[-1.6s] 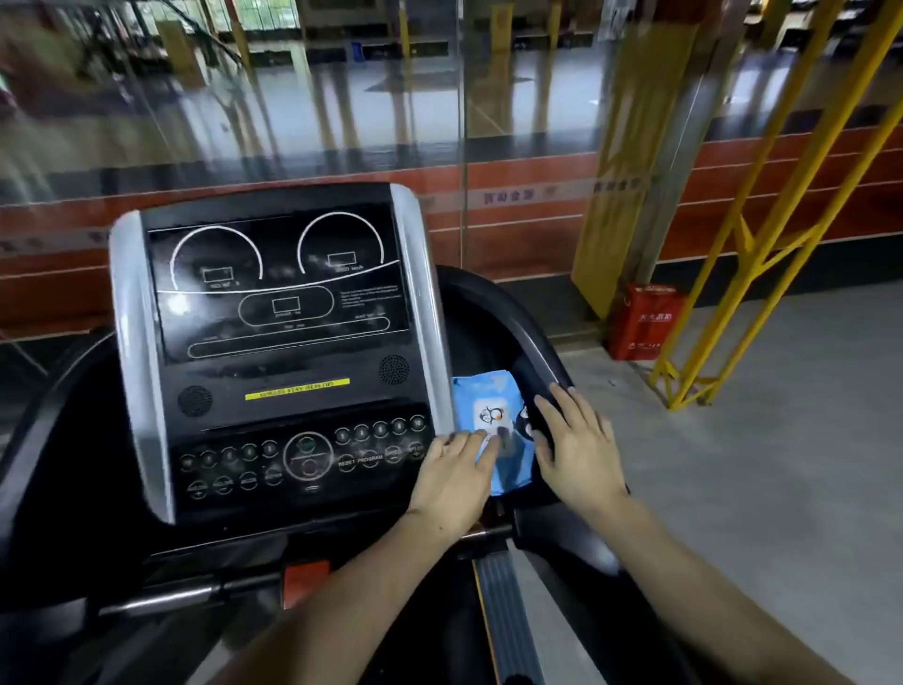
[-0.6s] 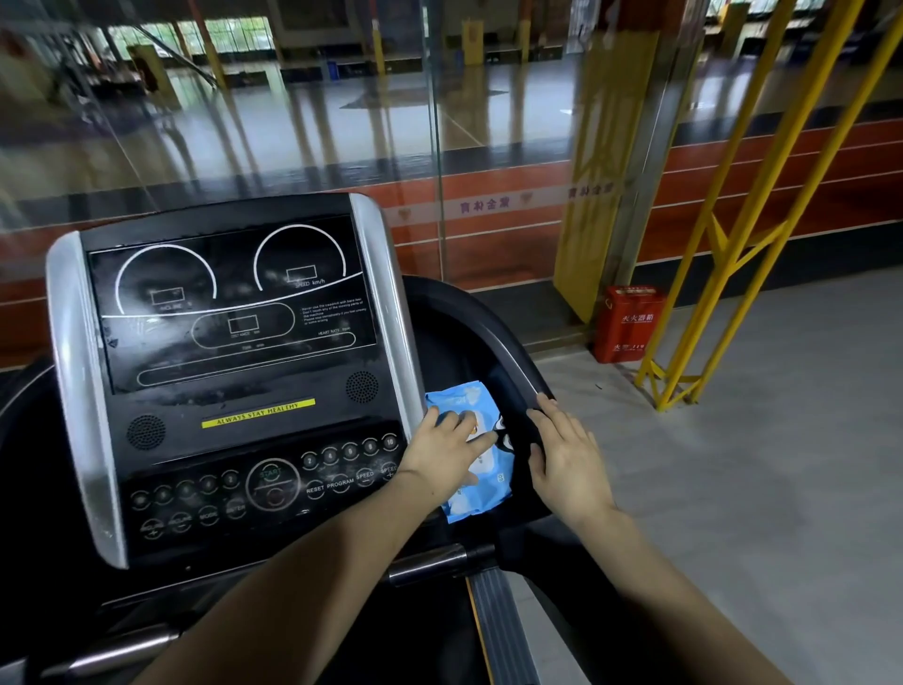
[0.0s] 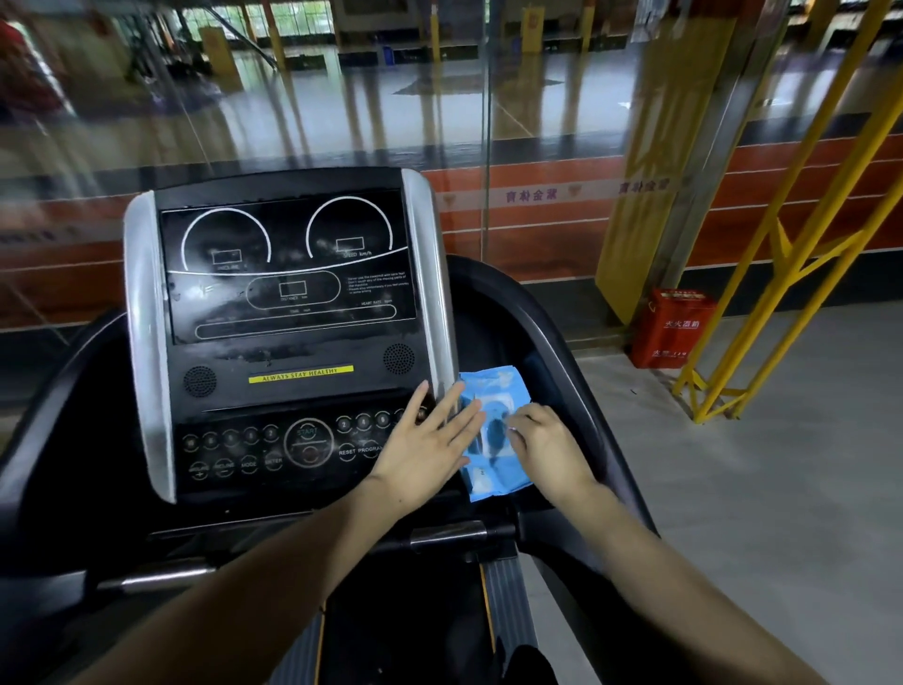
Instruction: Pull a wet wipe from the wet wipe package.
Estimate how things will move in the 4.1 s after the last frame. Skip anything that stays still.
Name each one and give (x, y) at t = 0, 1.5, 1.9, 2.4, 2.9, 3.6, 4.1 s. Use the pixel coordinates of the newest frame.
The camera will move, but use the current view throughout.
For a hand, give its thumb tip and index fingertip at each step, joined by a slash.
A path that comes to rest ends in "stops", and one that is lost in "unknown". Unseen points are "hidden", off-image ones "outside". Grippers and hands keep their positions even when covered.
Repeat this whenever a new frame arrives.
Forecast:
white wet wipe: hidden hidden hidden (502, 402) (550, 449) (582, 423) (565, 441)
left hand: (464, 453)/(475, 405) (449, 452)/(472, 404) (447, 452)/(469, 404) (449, 453)/(471, 403) (448, 457)/(466, 404) (455, 456)/(473, 403) (470, 446)/(497, 400)
right hand: (515, 432)/(511, 429) (508, 419)/(508, 431) (500, 418)/(501, 425) (522, 385)/(518, 389) (521, 360)/(520, 368) (497, 404)/(513, 387) (534, 379)/(540, 373)

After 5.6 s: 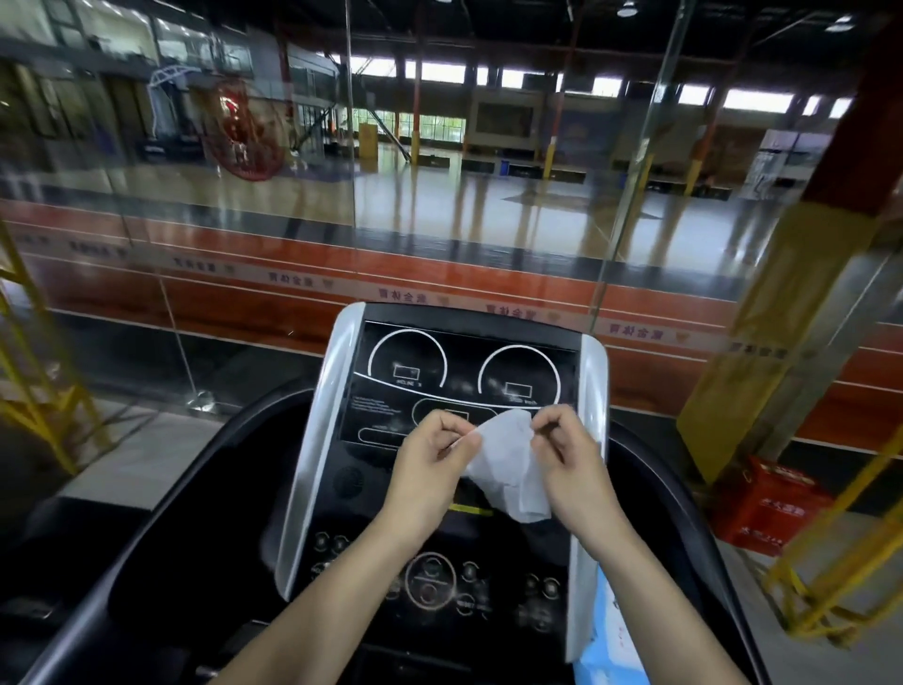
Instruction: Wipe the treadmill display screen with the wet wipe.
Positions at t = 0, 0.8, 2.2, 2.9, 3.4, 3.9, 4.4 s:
white wet wipe: (508, 463) (384, 417) (400, 386) (392, 351) (376, 356) (384, 358) (405, 347)
left hand: (477, 436)/(475, 442) (386, 378)/(384, 364) (397, 394)/(413, 375) (340, 383)/(345, 346) (331, 370)/(340, 329) (341, 375)/(344, 333) (347, 377)/(349, 337)
right hand: (539, 440)/(531, 430) (409, 423)/(407, 400) (409, 375)/(401, 375) (374, 385)/(376, 360) (353, 399)/(360, 361) (361, 401)/(370, 360) (374, 386)/(392, 345)

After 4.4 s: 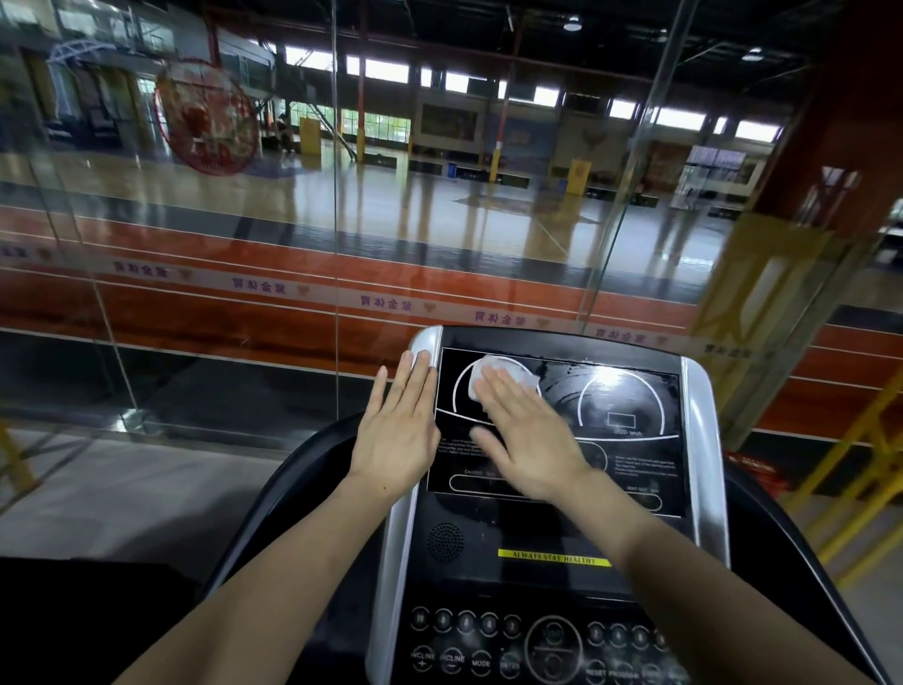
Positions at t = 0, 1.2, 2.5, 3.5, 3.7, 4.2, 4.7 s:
white wet wipe: (504, 379) (542, 410) (594, 407) (642, 391) (645, 419) (661, 427) (666, 415)
left hand: (431, 416)/(427, 367) (443, 404)/(432, 364) (504, 396)/(505, 359) (561, 379)/(560, 343) (563, 386)/(562, 345) (586, 392)/(586, 353) (586, 394)/(586, 357)
right hand: (476, 428)/(482, 376) (510, 460)/(524, 402) (556, 445)/(576, 397) (602, 418)/(621, 379) (605, 450)/(628, 407) (619, 455)/(642, 415) (619, 433)/(660, 406)

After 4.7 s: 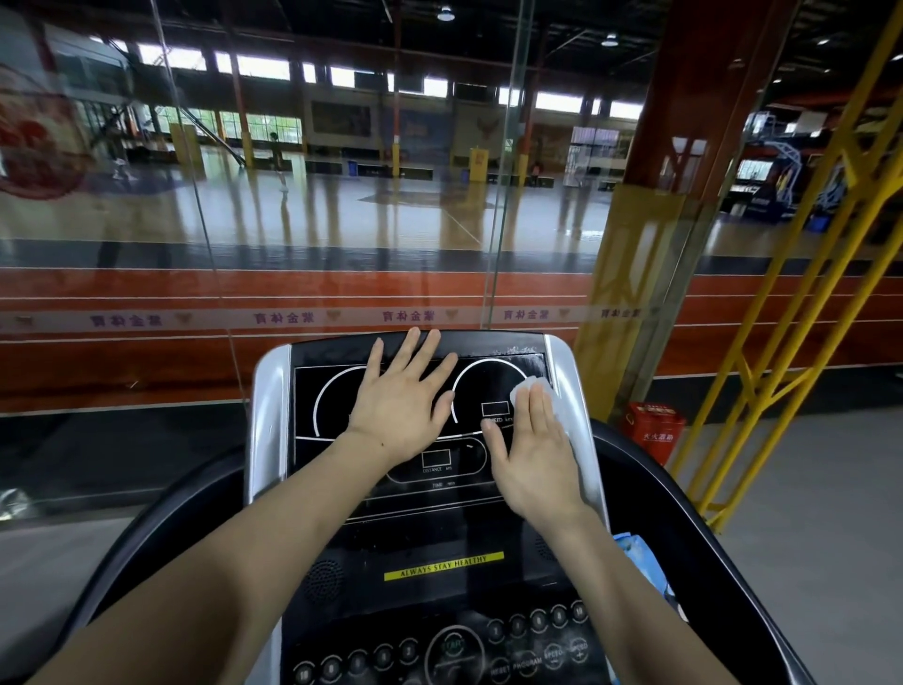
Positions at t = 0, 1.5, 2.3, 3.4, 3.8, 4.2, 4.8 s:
white wet wipe: (532, 395) (529, 377) (537, 465) (505, 473) (485, 475) (465, 437) (449, 483)
left hand: (451, 390)/(451, 351) (443, 424)/(446, 380) (456, 459)/(457, 415) (431, 500)/(415, 450) (412, 509)/(397, 457) (389, 509)/(380, 452) (361, 522)/(357, 465)
right hand: (490, 422)/(529, 386) (501, 414)/(522, 368) (534, 524)/(526, 466) (512, 537)/(490, 482) (486, 539)/(469, 479) (457, 498)/(448, 442) (442, 549)/(432, 488)

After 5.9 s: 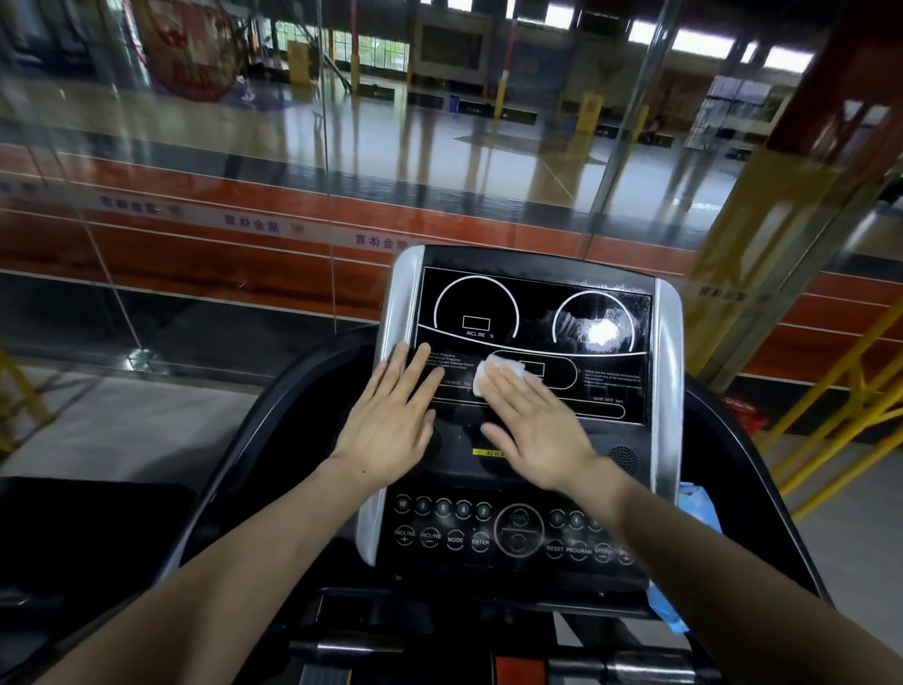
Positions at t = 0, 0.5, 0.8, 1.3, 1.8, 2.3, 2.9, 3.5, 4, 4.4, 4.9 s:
white wet wipe: (499, 373) (481, 361) (467, 382) (445, 379) (431, 378) (431, 372) (474, 391) (443, 386) (433, 382) (493, 395) (473, 392)
left hand: (428, 411)/(434, 367) (410, 411)/(404, 364) (395, 408)/(394, 359) (383, 409)/(386, 356) (385, 407)/(384, 356) (385, 406)/(385, 357) (377, 414)/(386, 359) (380, 413)/(387, 359) (385, 407)/(388, 358) (384, 409)/(389, 356) (411, 418)/(411, 367)
right hand: (487, 420)/(487, 374) (471, 405)/(469, 361) (457, 433)/(454, 386) (442, 425)/(428, 383) (427, 424)/(415, 385) (424, 419)/(416, 380) (475, 432)/(465, 393) (440, 429)/(430, 391) (426, 427)/(418, 387) (492, 436)/(483, 395) (469, 433)/(460, 395)

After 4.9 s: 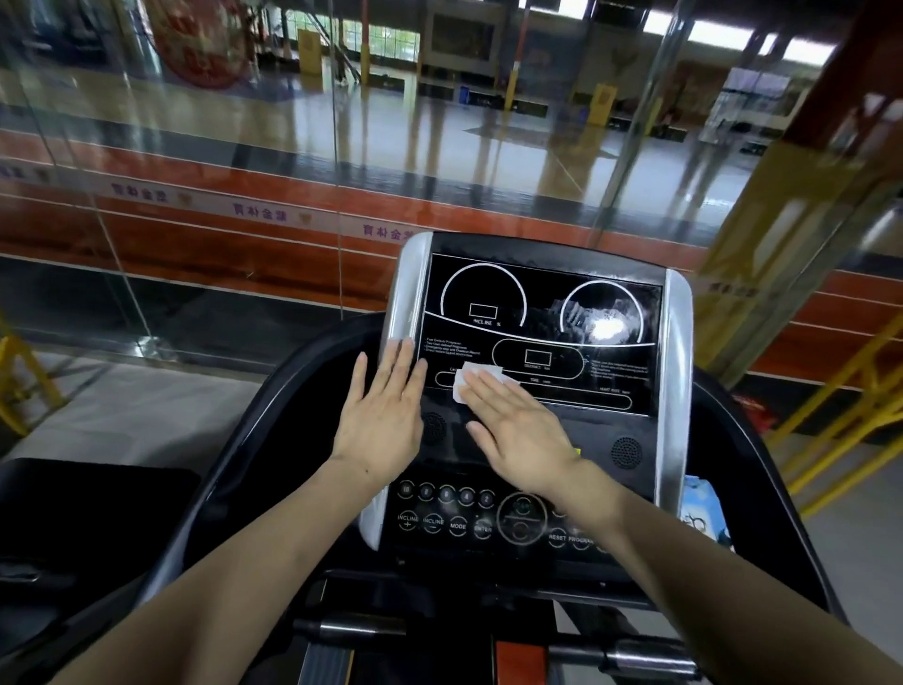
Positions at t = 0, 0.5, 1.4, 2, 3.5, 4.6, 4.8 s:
white wet wipe: (478, 380) (603, 401) (632, 324) (639, 294) (639, 298) (480, 318) (579, 324)
left hand: (416, 404)/(417, 353) (513, 409)/(519, 359) (515, 370)/(515, 326) (497, 368)/(497, 324) (542, 362)/(539, 318) (432, 370)/(424, 324) (487, 373)/(484, 329)
right hand: (474, 420)/(466, 383) (598, 442)/(595, 397) (610, 367)/(620, 325) (609, 323)/(633, 292) (614, 334)/(631, 296) (476, 361)/(470, 320) (565, 367)/(571, 326)

